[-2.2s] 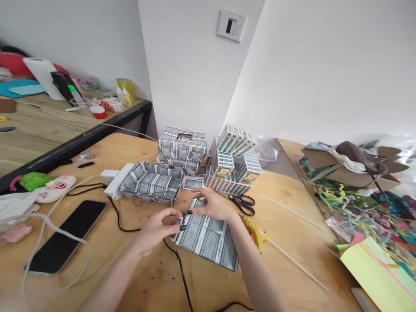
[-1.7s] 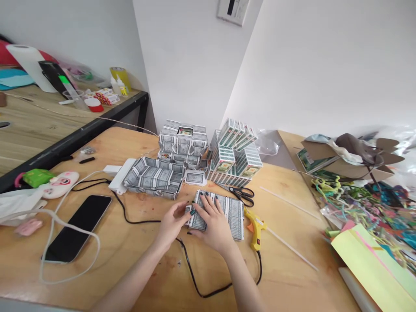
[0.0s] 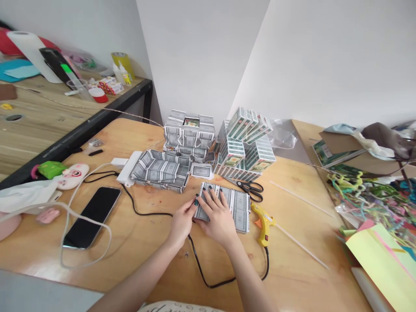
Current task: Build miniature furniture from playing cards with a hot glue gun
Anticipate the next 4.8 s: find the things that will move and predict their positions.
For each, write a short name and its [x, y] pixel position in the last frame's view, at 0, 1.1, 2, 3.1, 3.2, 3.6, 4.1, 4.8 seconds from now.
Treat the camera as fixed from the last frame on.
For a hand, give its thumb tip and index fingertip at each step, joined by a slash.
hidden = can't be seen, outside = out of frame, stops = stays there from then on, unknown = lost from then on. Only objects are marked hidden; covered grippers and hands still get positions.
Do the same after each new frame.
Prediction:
left hand: [197, 203]/[198, 197] [196, 205]/[198, 198] [197, 206]/[196, 197] [196, 206]/[203, 203] [196, 205]/[202, 204] [192, 205]/[198, 206] [192, 206]/[193, 207] [186, 207]/[191, 211]
right hand: [197, 219]/[197, 198] [197, 218]/[196, 198] [197, 219]/[198, 201] [197, 219]/[196, 199] [197, 219]/[196, 199] [198, 202]/[190, 198] unknown

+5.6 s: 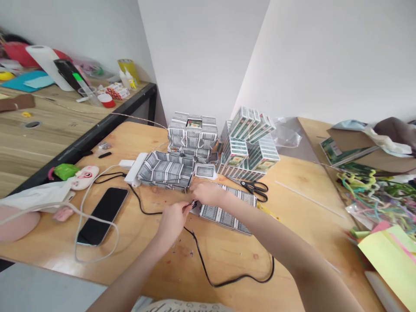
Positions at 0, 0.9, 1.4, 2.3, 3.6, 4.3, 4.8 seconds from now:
left hand: [190, 206]/[191, 210] [192, 206]/[191, 211] [191, 205]/[192, 210] [191, 204]/[195, 205] [202, 215]/[205, 201] [201, 216]/[205, 200] [201, 214]/[205, 197]
right hand: [195, 196]/[197, 200] [192, 202]/[197, 204] [193, 200]/[195, 204] [209, 188]/[204, 187] [208, 218]/[207, 201] stops

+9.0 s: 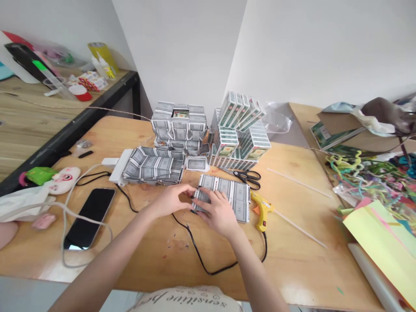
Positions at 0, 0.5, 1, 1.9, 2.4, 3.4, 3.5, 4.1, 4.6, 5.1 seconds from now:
flat panel of glued playing cards: [222, 198] [223, 198] [223, 199] [223, 198] [222, 198] [219, 195] [217, 195] [206, 194] [214, 195] [213, 198]
yellow hot glue gun: [263, 208] [263, 208] [263, 208] [263, 208] [263, 208] [263, 208] [263, 208] [263, 208] [261, 205] [268, 201]
left hand: [192, 207]/[196, 193] [192, 206]/[196, 194] [193, 206]/[196, 192] [192, 207]/[197, 193] [197, 194]/[197, 195] [196, 196]/[196, 193] [194, 197]/[195, 193] [186, 198]/[189, 195] [193, 202]/[197, 201] [191, 207]/[196, 204]
right hand: [198, 210]/[193, 200] [198, 211]/[193, 201] [198, 211]/[193, 200] [199, 211]/[194, 200] [199, 211]/[194, 200] [206, 217]/[203, 176] [205, 218]/[201, 177] [212, 211]/[217, 185] [253, 207]/[269, 210] [260, 208]/[264, 211]

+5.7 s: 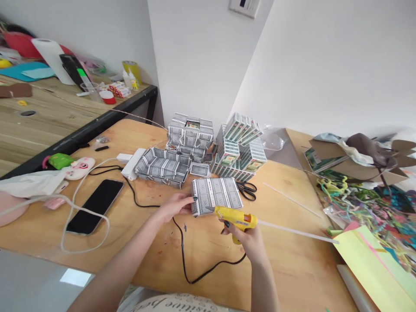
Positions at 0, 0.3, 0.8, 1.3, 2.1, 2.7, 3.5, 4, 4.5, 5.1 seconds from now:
yellow hot glue gun: [237, 219] [230, 198] [226, 197] [219, 202] [215, 201] [223, 191] stops
left hand: [197, 199]/[199, 200] [196, 199]/[199, 192] [196, 203]/[198, 193] [196, 207]/[200, 193] [198, 207]/[199, 191] [195, 199]/[199, 195] [197, 199]/[197, 192] [196, 199]/[195, 193] [195, 198]/[195, 191] [197, 207]/[198, 195]
right hand: [228, 222]/[225, 221] [222, 203]/[221, 202] [219, 201]/[219, 198] [216, 208]/[215, 208] [213, 207]/[211, 203] [217, 195]/[217, 201] stops

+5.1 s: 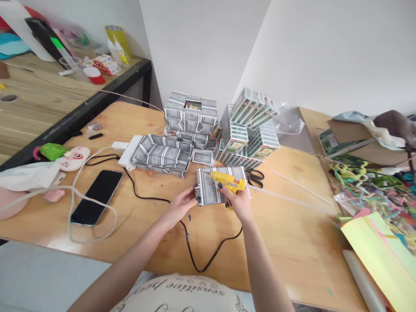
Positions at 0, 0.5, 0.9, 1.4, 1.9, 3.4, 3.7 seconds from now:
yellow hot glue gun: [229, 183] [229, 184] [231, 186] [220, 193] [218, 191] stops
right hand: [221, 186]/[222, 191] [222, 187]/[221, 190] [226, 192]/[224, 195] [219, 201]/[219, 201] [217, 199]/[218, 202] [217, 198]/[221, 209] [217, 196]/[221, 207]

